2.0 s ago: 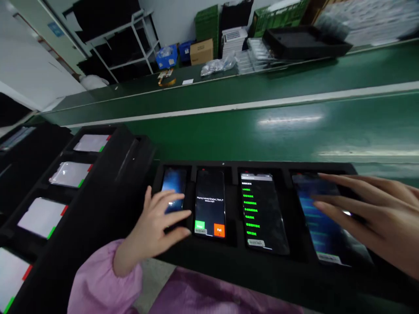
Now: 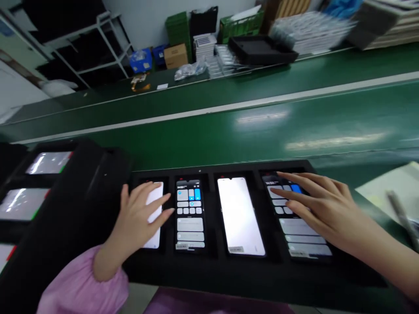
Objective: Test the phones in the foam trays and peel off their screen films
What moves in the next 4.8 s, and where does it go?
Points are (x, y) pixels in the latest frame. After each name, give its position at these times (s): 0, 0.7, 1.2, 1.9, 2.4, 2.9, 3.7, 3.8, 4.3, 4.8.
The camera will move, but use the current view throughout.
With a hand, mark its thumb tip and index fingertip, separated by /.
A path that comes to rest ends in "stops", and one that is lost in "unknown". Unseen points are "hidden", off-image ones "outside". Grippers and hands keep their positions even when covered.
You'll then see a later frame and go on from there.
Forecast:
clear screen film with label: hidden hidden (283, 217) (283, 217) (283, 217) (283, 217) (272, 179) (272, 180) (272, 180) (283, 217)
clear plastic sheet: hidden hidden hidden hidden (316, 280) (271, 220) hidden hidden hidden (240, 249)
left hand: (163, 207)/(166, 197) (166, 213)/(170, 194) (140, 185)/(127, 173) (219, 184)/(216, 185) (302, 276)/(313, 295) (240, 203)/(254, 209) (224, 182)/(215, 183) (225, 182)/(217, 184) (225, 189)/(221, 191) (230, 271)/(237, 281)
right hand: (284, 201)/(267, 191) (306, 203)/(285, 188) (302, 181)/(303, 169) (264, 178)/(264, 181) unknown

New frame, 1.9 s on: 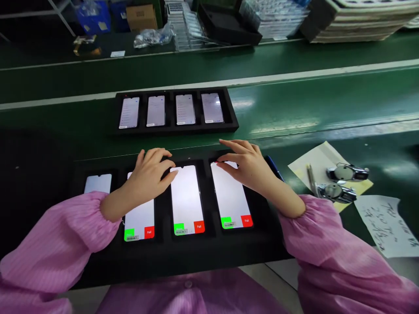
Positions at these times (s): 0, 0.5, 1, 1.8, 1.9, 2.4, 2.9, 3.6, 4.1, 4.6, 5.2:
clear screen film with label: (231, 195) (231, 195) (231, 195) (225, 160) (224, 161) (225, 161) (230, 196) stops
clear screen film with label: (187, 200) (187, 200) (187, 200) (187, 200) (187, 200) (187, 200) (187, 200) (182, 163) (185, 181) (183, 197) (183, 197)
clear screen film with label: (139, 211) (139, 211) (139, 211) (139, 211) (139, 211) (139, 211) (139, 211) (139, 211) (139, 211) (139, 211) (135, 177)
clear plastic sheet: hidden (246, 248) (216, 200) hidden hidden hidden (183, 232) hidden hidden (100, 229) (82, 231)
left hand: (174, 168)/(173, 169) (235, 247)/(243, 261) (189, 186)/(201, 191) (178, 166)/(171, 168) (178, 166)/(173, 169) (177, 173)/(175, 175) (163, 260)/(173, 266) (133, 174)/(131, 175) (119, 241)/(130, 241) (72, 224)/(82, 230) (93, 179)/(96, 176)

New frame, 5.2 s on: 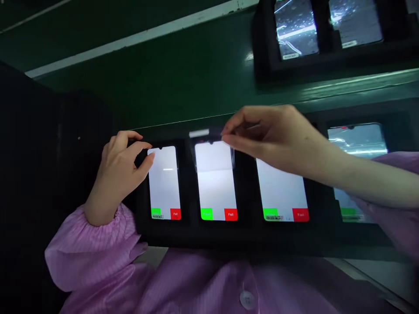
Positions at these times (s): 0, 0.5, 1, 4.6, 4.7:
clear screen film with label: (211, 151) (210, 177) (215, 182) stops
clear plastic sheet: (163, 215) (145, 214) (128, 213) hidden hidden
left hand: (151, 153)/(152, 149) (155, 206)/(160, 208) (104, 215)/(111, 214) unknown
right hand: (222, 143)/(224, 143) (225, 184)/(224, 181) unknown

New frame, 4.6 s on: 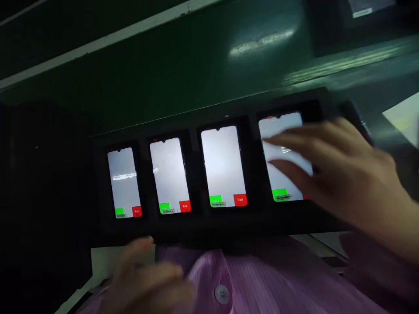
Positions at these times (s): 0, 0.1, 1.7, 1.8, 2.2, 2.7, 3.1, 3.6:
right hand: (269, 162)/(259, 144) (292, 207)/(285, 186) unknown

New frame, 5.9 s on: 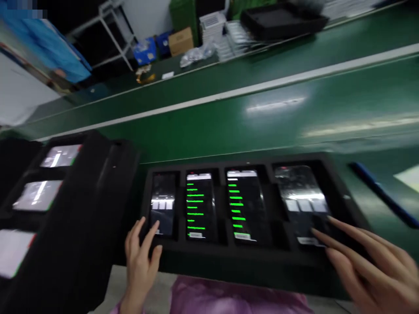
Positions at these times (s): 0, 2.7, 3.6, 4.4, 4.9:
left hand: (155, 242)/(157, 224) (158, 234)/(151, 215) (159, 245)/(161, 227) (160, 244)/(161, 226) (179, 230)/(174, 211)

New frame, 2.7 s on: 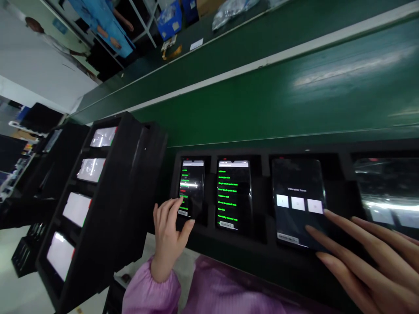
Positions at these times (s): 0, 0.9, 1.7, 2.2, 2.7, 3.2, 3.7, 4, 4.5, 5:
left hand: (188, 217)/(181, 199) (188, 227)/(189, 211) (189, 226)/(190, 210) (209, 217)/(204, 198) (193, 206)/(188, 190) (187, 214)/(183, 198) (187, 210)/(182, 194) (191, 207)/(185, 190) (181, 214)/(162, 193) (184, 214)/(178, 197)

